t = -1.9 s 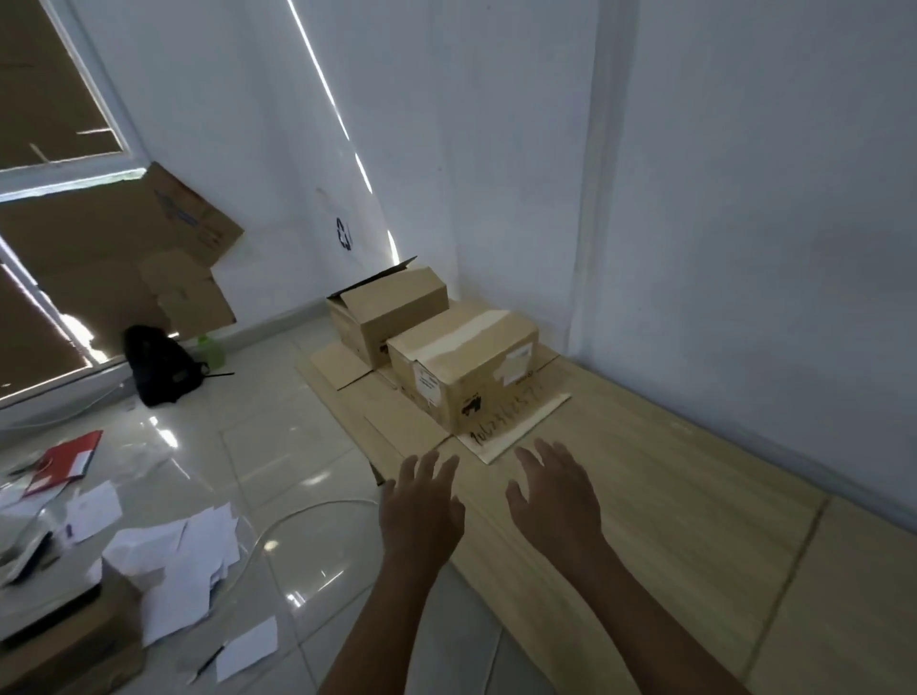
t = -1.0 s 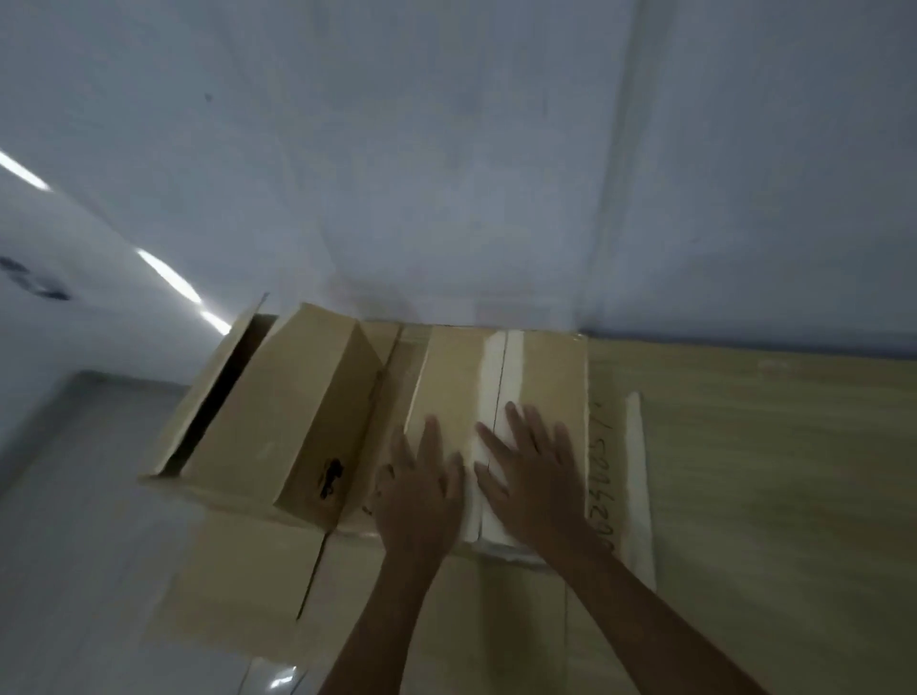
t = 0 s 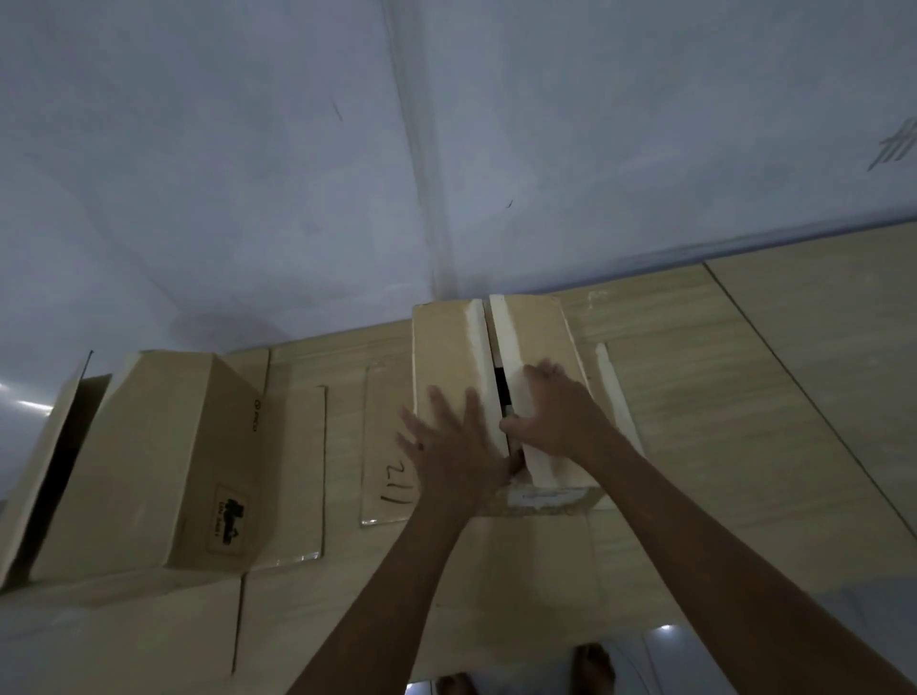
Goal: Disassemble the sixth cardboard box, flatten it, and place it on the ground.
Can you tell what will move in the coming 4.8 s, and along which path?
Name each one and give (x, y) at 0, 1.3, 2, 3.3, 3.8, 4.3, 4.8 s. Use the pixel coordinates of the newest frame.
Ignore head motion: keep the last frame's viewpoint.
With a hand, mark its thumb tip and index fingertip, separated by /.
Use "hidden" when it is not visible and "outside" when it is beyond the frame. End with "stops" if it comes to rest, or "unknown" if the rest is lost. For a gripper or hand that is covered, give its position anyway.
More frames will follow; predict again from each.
brown cardboard box marked 112: (496, 404) (513, 416) (508, 416) (502, 426) (513, 408) (503, 424) (494, 416)
left hand: (521, 447)/(466, 391) (470, 419)/(462, 411) (462, 398)/(421, 339) (385, 278)/(373, 305) (350, 325)/(350, 325) (380, 380)/(312, 392) (427, 373)/(426, 347)
right hand: (505, 422)/(529, 395) (606, 390)/(599, 383) (574, 490)/(604, 391) (656, 498)/(666, 480) (693, 424)/(698, 421) (679, 429)/(716, 399) (636, 427)/(643, 390)

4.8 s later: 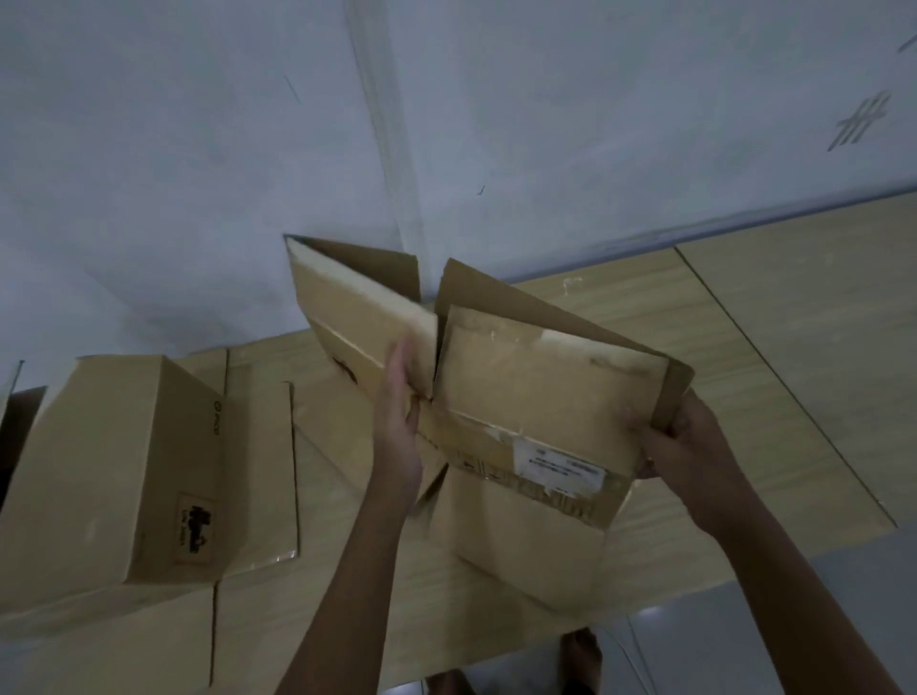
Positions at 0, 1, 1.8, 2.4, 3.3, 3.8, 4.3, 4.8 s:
brown cardboard box marked 112: (473, 408) (445, 414) (489, 438) (500, 439) (512, 446) (507, 441) (655, 431) outside
left hand: (401, 367)/(400, 339) (476, 407)/(432, 382) (494, 422)/(485, 394) (434, 441)/(400, 445) (425, 448)/(400, 435) (395, 431)/(390, 419) (529, 405)/(528, 386) (834, 324)/(813, 301)
right hand: (616, 413)/(622, 375) (486, 387)/(461, 362) (587, 431)/(588, 414) (573, 440)/(590, 413) (585, 423)/(604, 404) (588, 412)/(589, 377) (772, 420)/(771, 390) outside

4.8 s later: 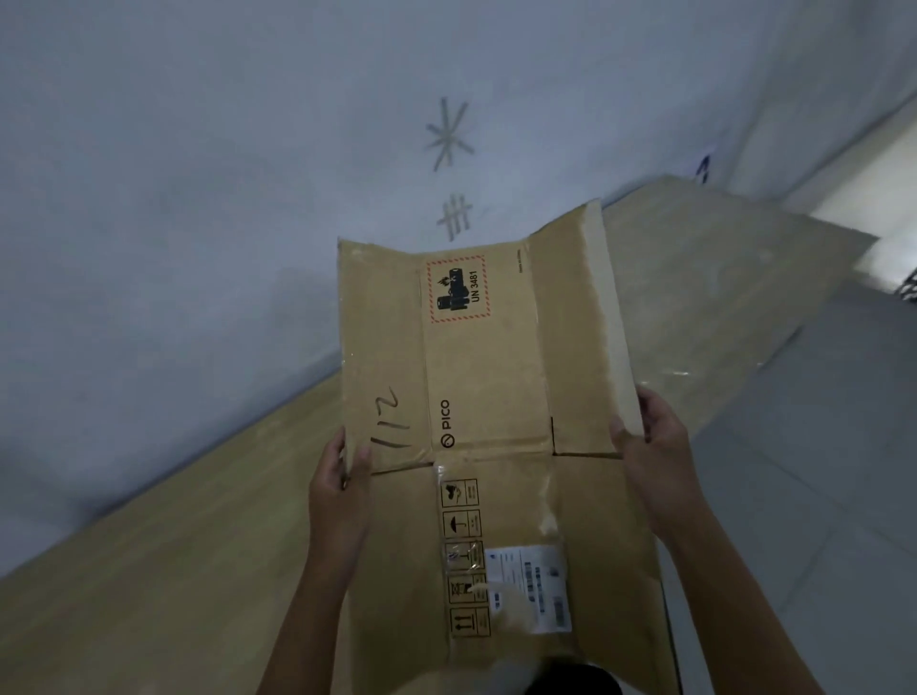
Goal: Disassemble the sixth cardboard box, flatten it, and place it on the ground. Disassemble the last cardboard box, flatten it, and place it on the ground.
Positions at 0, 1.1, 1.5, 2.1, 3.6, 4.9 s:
brown cardboard box marked 112: (494, 459) (858, 168) (884, 116) (834, 130) (722, 297) (897, 126)
left hand: (365, 447)/(356, 425) (748, 191)/(732, 186) (792, 141)/(779, 139) (759, 157)/(755, 162) (694, 322)/(682, 330) (914, 190)/(891, 192)
right hand: (614, 420)/(616, 384) (900, 155)/(892, 141) (916, 100)/(908, 91) (847, 123)/(839, 120) (726, 288)/(722, 286) (901, 166)/(869, 170)

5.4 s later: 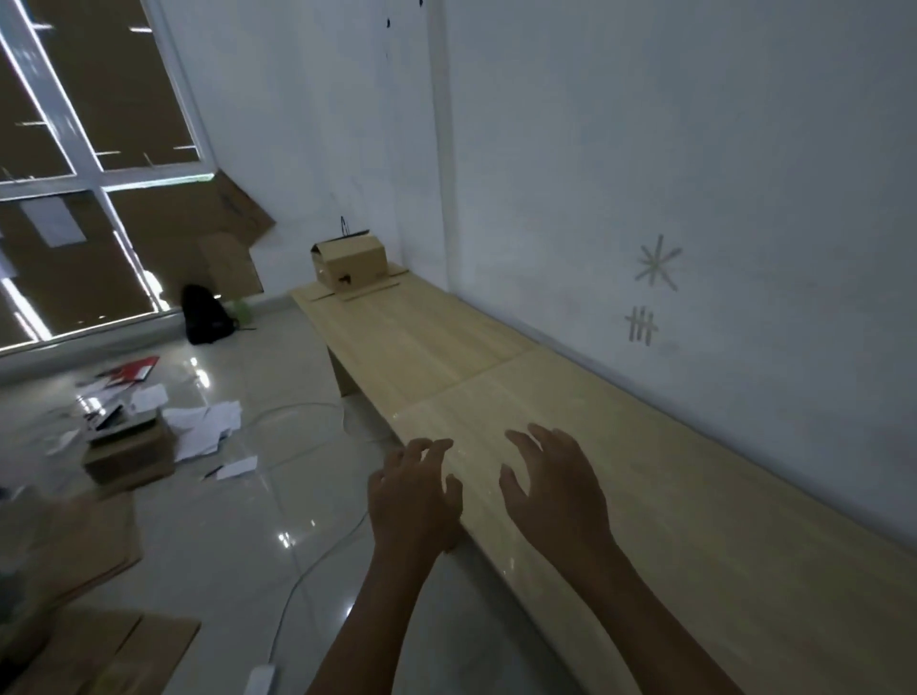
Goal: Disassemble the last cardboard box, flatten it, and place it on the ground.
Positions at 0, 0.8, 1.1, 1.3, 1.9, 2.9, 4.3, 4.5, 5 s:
brown cardboard box with two white labels: (350, 264) (350, 264) (350, 264) (350, 264) (347, 258) (374, 283) (380, 289) (378, 287) (371, 282)
left hand: (454, 479)/(448, 440) (295, 324)/(298, 313) (285, 291)/(289, 283) (293, 272)/(295, 263) (321, 243)/(326, 238) (352, 259)/(356, 251) (349, 257)/(357, 259) (341, 251)/(347, 248) (336, 241)/(338, 238)
right hand: (506, 469)/(509, 436) (328, 312)/(339, 308) (312, 282)/(320, 278) (314, 270)/(321, 266) (337, 244)/(344, 243) (351, 256)/(361, 256) (383, 261)/(396, 261) (385, 267)/(395, 256) (396, 254)/(391, 251)

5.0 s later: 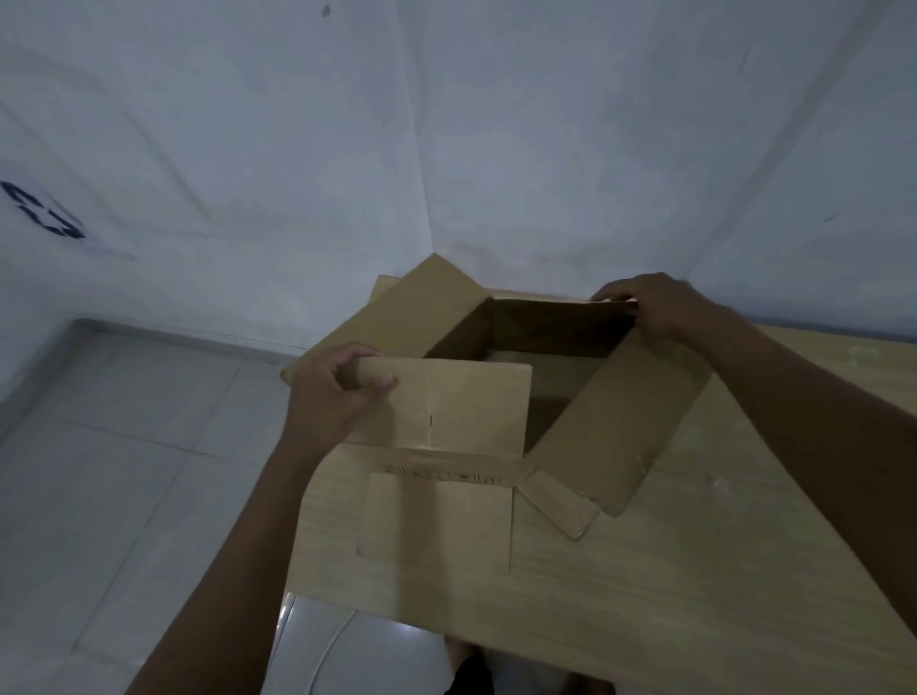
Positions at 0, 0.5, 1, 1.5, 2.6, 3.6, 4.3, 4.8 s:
brown cardboard box with two white labels: (502, 398) (512, 400) (519, 394) (565, 427) (559, 440) (572, 457) (708, 469) outside
left hand: (394, 378)/(382, 362) (378, 353)/(354, 344) (406, 367)/(356, 326) (484, 477)/(483, 429) (577, 433)/(567, 404) (500, 376)/(483, 372) (605, 373)/(606, 361) outside
right hand: (644, 317)/(591, 308) (696, 357)/(718, 328) (605, 331)/(608, 328) (576, 324)/(628, 316) (660, 415)/(658, 392) (662, 456)/(678, 432) (870, 530)/(870, 511) outside

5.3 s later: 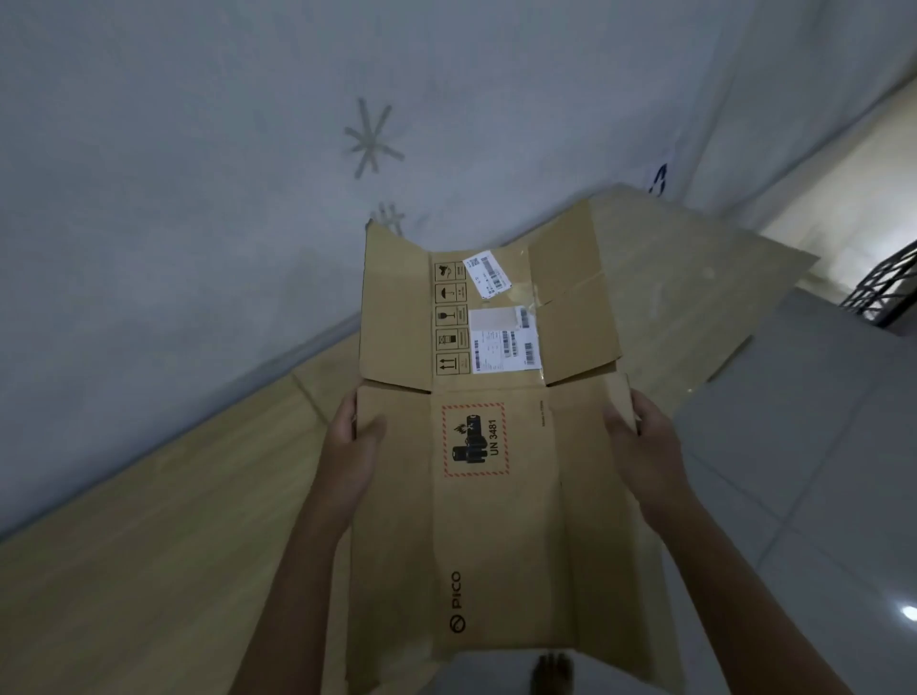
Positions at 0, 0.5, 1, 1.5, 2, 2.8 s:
brown cardboard box with two white labels: (494, 437) (675, 285) (740, 196) (764, 150) (779, 165) (710, 288)
left hand: (382, 413)/(381, 380) (595, 269)/(583, 256) (678, 184)/(667, 177) (709, 145)/(699, 141) (729, 154)/(721, 157) (674, 297)/(672, 307)
right hand: (607, 402)/(600, 387) (759, 262)/(743, 252) (801, 179)/(790, 172) (812, 130)/(804, 127) (805, 139)/(798, 137) (729, 266)/(726, 268)

